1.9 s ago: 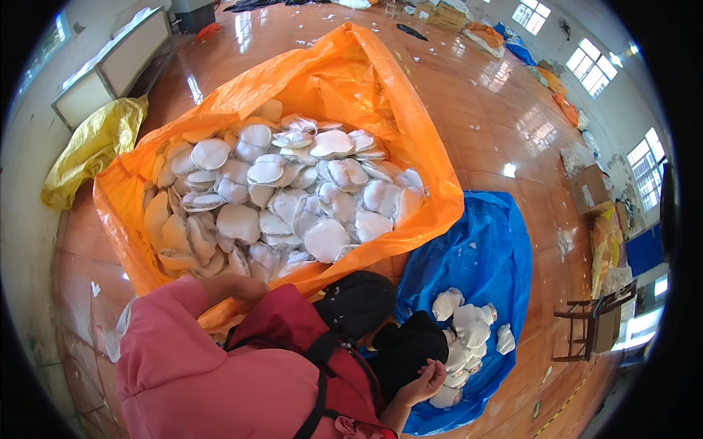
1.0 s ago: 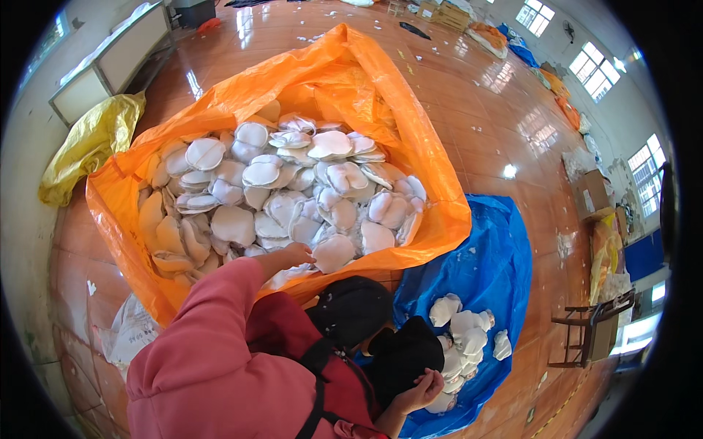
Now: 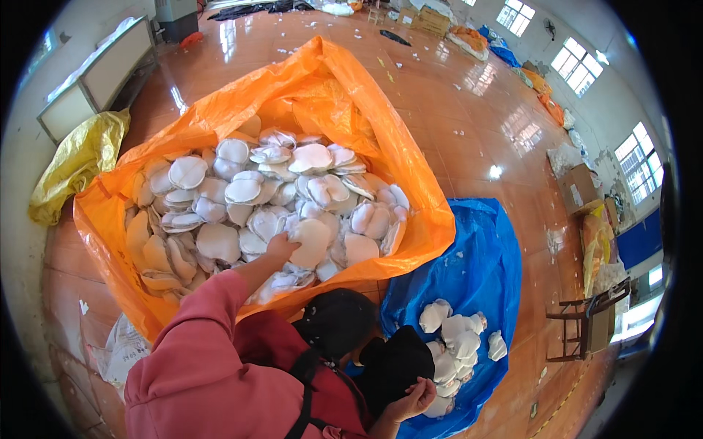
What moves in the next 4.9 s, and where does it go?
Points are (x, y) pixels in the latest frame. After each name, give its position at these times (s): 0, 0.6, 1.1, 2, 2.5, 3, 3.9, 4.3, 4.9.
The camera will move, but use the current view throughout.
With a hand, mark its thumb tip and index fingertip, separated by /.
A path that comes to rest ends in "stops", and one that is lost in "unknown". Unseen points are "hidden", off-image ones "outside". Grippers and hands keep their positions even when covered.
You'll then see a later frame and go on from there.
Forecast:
white padded fabric piece: (309, 243) (258, 235) (295, 209) (414, 340) (405, 342) (397, 351) (401, 355) (423, 380) (408, 374)
left hand: (299, 243)/(294, 241) (252, 229)/(247, 226) (278, 214)/(277, 210) (383, 339)/(385, 319) (376, 324)/(385, 308) (396, 334)/(403, 328) (400, 335)/(406, 333) (390, 337)/(392, 334) (392, 353)/(402, 352)
right hand: (424, 382)/(426, 379) (425, 379)/(426, 376) (424, 374)/(426, 370) (419, 357)/(429, 339) (409, 353)/(422, 342) (391, 352)/(415, 342) (402, 357)/(418, 344) (410, 365)/(406, 361) (396, 356)/(384, 351)

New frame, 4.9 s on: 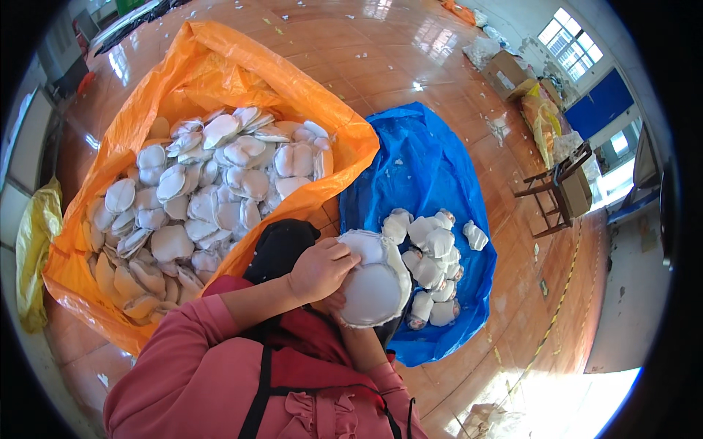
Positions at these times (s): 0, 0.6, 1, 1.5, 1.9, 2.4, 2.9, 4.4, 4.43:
white padded fabric piece: (371, 279) (365, 288) (365, 287) (365, 288) (349, 290) (350, 287) (349, 298) (356, 289) (356, 288)
left hand: (349, 266)/(357, 259) (348, 272)/(347, 265) (343, 266)/(346, 256) (337, 274)/(347, 268) (319, 285)/(322, 275) (310, 280)/(315, 273) (359, 285)/(354, 272) (329, 267)/(332, 264) (329, 269)/(332, 266)
right hand: (362, 270)/(346, 269) (351, 274)/(341, 290) (349, 275)/(335, 288) (348, 275)/(334, 283) (335, 277)/(318, 295) (345, 273)/(329, 295) (342, 271)/(324, 286) stops

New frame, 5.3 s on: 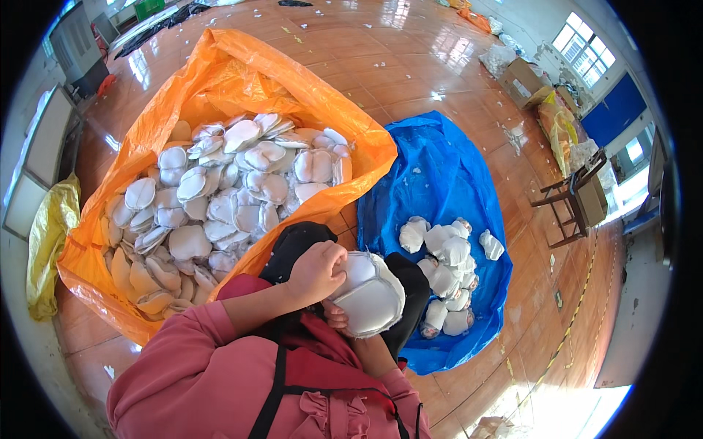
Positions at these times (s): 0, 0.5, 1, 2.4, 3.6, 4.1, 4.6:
white padded fabric piece: (366, 294) (365, 299) (373, 297) (356, 254) (362, 259) (363, 260) (368, 263)
left hand: (341, 272)/(342, 262) (341, 274)/(350, 253) (344, 281)/(368, 248) (334, 268)/(330, 254) (338, 262)/(338, 270) stops
right hand: (361, 276)/(335, 293) (356, 285)/(337, 305) (363, 284)/(345, 294) (355, 288)/(352, 267) (368, 286)/(370, 274) stops

